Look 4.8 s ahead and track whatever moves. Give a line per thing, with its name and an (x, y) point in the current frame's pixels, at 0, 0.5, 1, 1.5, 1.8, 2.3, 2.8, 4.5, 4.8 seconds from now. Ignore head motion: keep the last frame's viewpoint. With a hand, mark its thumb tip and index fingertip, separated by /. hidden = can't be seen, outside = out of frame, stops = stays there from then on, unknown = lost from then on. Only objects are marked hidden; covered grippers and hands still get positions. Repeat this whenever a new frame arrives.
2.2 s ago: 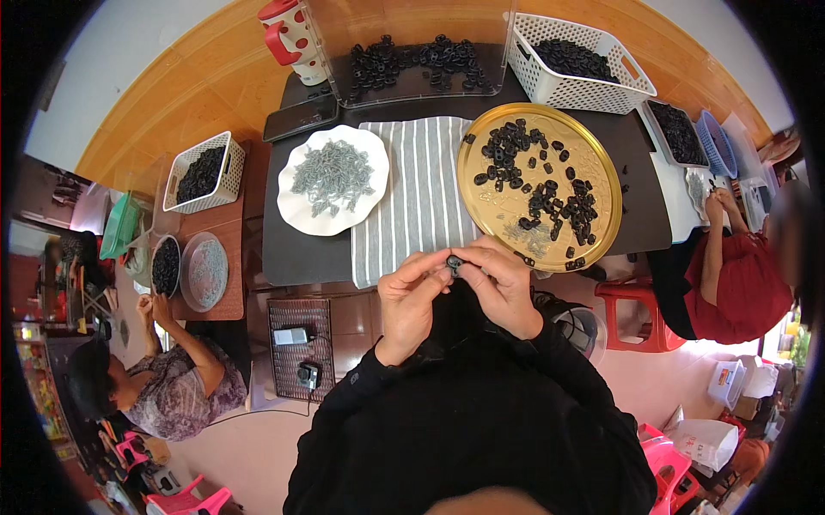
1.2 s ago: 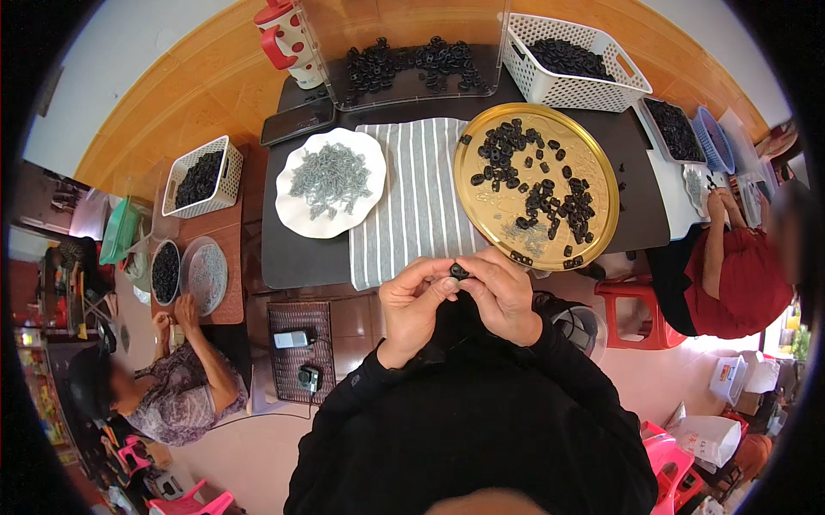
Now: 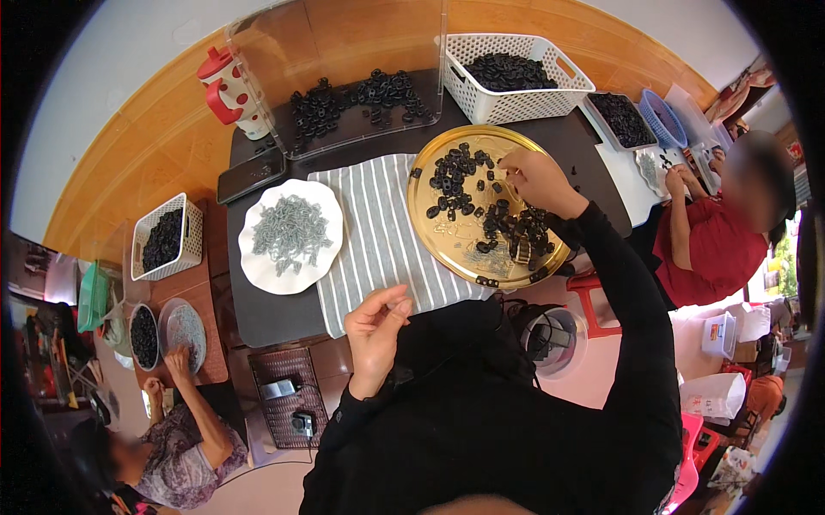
black oval plastic shell: hidden hidden (460, 286) (422, 291) (413, 276) (410, 275) hidden (408, 269) (408, 269)
left hand: (405, 304)/(403, 286) (419, 305)/(418, 287) (454, 295)/(453, 272) (415, 294)/(422, 281) (410, 280)/(413, 272) (408, 278)/(409, 269) (421, 277)/(421, 261) (468, 258)/(466, 258) (469, 259)/(472, 254)
right hand: (511, 175)/(504, 166) (510, 177)/(514, 172) (468, 285)/(465, 278) (511, 252)/(508, 247) (475, 244)/(471, 236) (456, 254)/(456, 249) (482, 251)/(477, 250) (478, 256)/(482, 250) (479, 258)/(483, 250)

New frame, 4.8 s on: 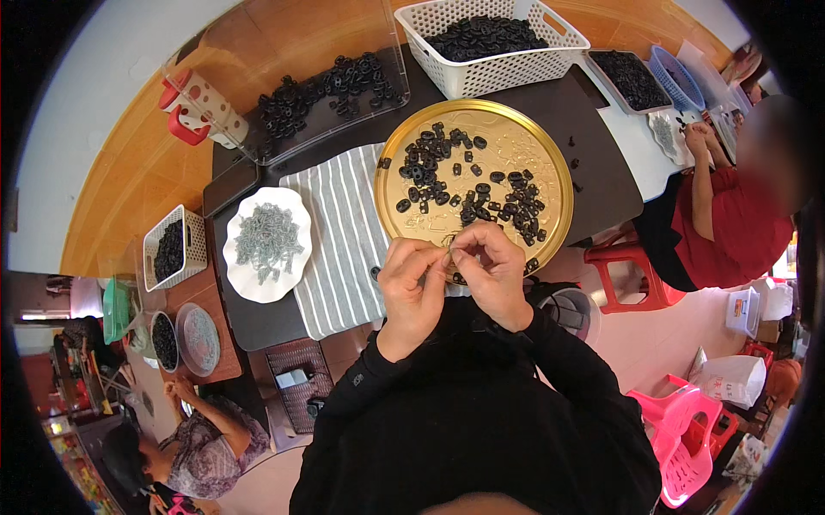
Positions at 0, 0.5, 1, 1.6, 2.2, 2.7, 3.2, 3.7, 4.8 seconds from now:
small black plastic plunger: hidden hidden hidden hidden hidden (451, 258) (456, 271) hidden (424, 291)
left hand: (443, 257)/(445, 251) (441, 260)/(445, 259) (444, 259)/(446, 255) (441, 258)/(441, 254) (437, 259)/(439, 255) (434, 263)/(439, 251) (449, 276)/(452, 261) (430, 292)/(429, 290) (407, 284)/(417, 281)
right hand: (456, 253)/(459, 245) (458, 259)/(460, 247) (457, 256)/(457, 245) (454, 255)/(458, 246) (450, 255)/(455, 248) (456, 260)/(458, 245) (465, 267)/(463, 265) (501, 256)/(500, 255) (438, 295)/(430, 289)

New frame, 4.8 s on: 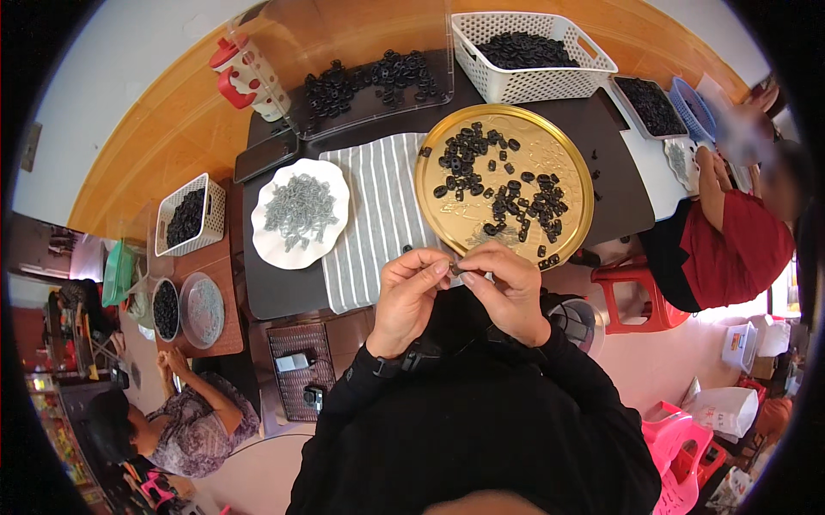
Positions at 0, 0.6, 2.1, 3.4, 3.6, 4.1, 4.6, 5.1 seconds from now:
black oval plastic shell: (407, 248) (407, 248) (407, 248) (407, 248) (404, 250) (413, 257) (422, 265) (429, 265)
small black plastic plunger: (455, 269) (453, 279) (447, 267) (389, 268) (384, 273) (386, 274) (394, 277) (402, 279)
left hand: (439, 262)/(449, 260) (442, 271)/(448, 269) (439, 277)/(444, 262) (382, 271)/(384, 261) (374, 274)/(370, 259) (380, 279)/(374, 257) unknown
right hand: (468, 274)/(463, 266) (460, 280)/(464, 251) (450, 286)/(445, 281) (442, 263)/(434, 255) (423, 263)/(414, 247) (440, 271)/(435, 265) (447, 254)/(435, 243) (436, 269)/(430, 262)

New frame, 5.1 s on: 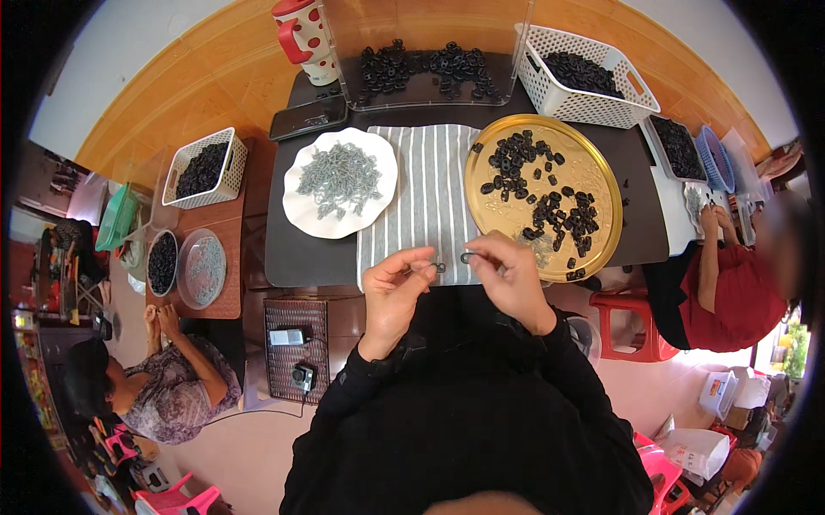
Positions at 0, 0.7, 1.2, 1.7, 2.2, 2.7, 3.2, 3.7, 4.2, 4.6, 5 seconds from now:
black oval plastic shell: (467, 257) (456, 259) (455, 261) (458, 259) (458, 259) (456, 261) (454, 264) (455, 265) (453, 267) (458, 269) (460, 269)
small black plastic plunger: (440, 267) (457, 275) (456, 276) (457, 275) (458, 278) (458, 278) (457, 278) (457, 277) (456, 277) hidden hidden
left hand: (432, 270)/(430, 246) (448, 277)/(450, 248) (446, 276)/(449, 250) (447, 277)/(449, 250) (447, 277)/(448, 250) (447, 278)/(449, 250) (446, 278)/(449, 254) (445, 276)/(448, 254) (445, 275)/(446, 254) (449, 278)/(451, 256) (453, 279)/(456, 257)
right hand: (474, 263)/(470, 255) (467, 256)/(461, 251) (466, 260)/(461, 255) (469, 256)/(463, 253) (468, 256)/(462, 252) (466, 258)/(463, 256) (467, 263)/(464, 261) (467, 264)/(464, 262) (464, 266)/(463, 265) (463, 284)/(460, 260) (463, 282)/(464, 259)

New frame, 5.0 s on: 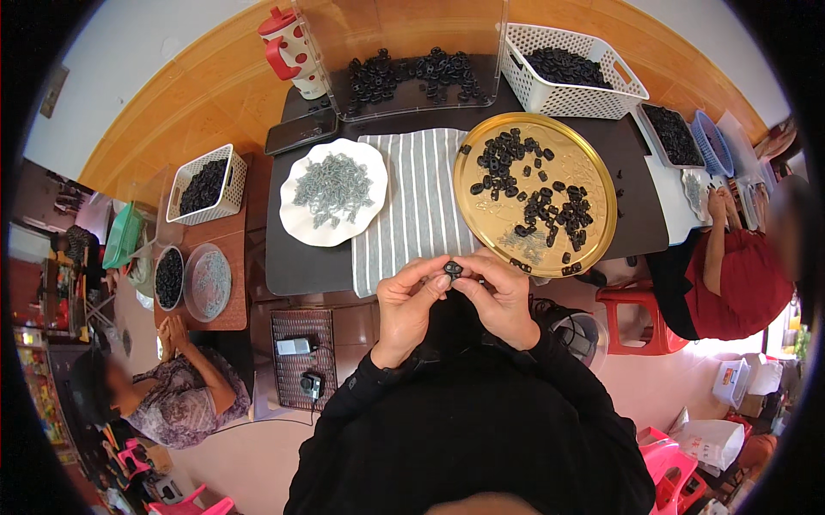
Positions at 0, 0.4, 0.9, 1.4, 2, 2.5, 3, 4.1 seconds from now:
black oval plastic shell: (452, 269) (455, 270) (460, 277) (467, 278) hidden hidden hidden hidden
black oval plastic shell: hidden hidden hidden hidden hidden (510, 177) (482, 253) hidden
left hand: (446, 280)/(447, 257) (450, 281)/(451, 257) (453, 284)/(453, 266) (454, 287)/(453, 258) (434, 273)/(434, 252) (442, 281)/(444, 262) (482, 260)/(484, 236) (441, 251)/(453, 243)
right hand: (456, 282)/(455, 259) (459, 280)/(458, 259) (463, 283)/(464, 265) (477, 281)/(474, 267) (534, 178)/(527, 172) (517, 182)/(514, 170) (495, 259)/(490, 250) (556, 251)/(554, 249)

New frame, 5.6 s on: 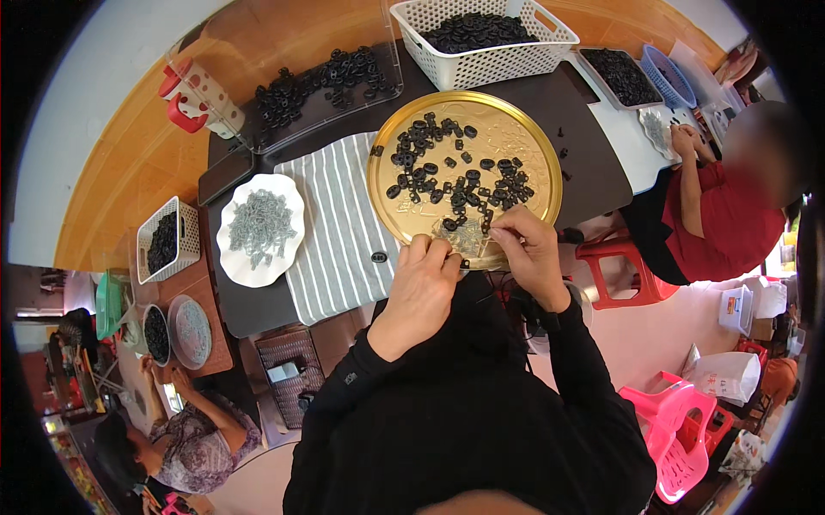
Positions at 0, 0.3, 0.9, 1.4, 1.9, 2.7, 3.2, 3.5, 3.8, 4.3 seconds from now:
small black plastic plunger: hidden hidden hidden (422, 271) (413, 273) (347, 277) (353, 276) (357, 278) (351, 280) (364, 294)
left hand: (452, 277)/(457, 258) (441, 272)/(445, 264) (427, 263)/(441, 249) (414, 277)/(411, 234) (410, 279)/(406, 244) (348, 296)/(348, 287) (348, 283)/(345, 269) (350, 284)/(346, 279) (344, 285)/(341, 282) (359, 295)/(355, 272)
right hand: (498, 232)/(496, 227) (498, 233)/(498, 228) (474, 239)/(468, 241) (427, 263)/(425, 263) (423, 274)/(427, 272) (398, 271)/(386, 260) (391, 261)/(387, 249) (394, 267)/(385, 252) (399, 266)/(388, 253) (403, 275)/(393, 263)

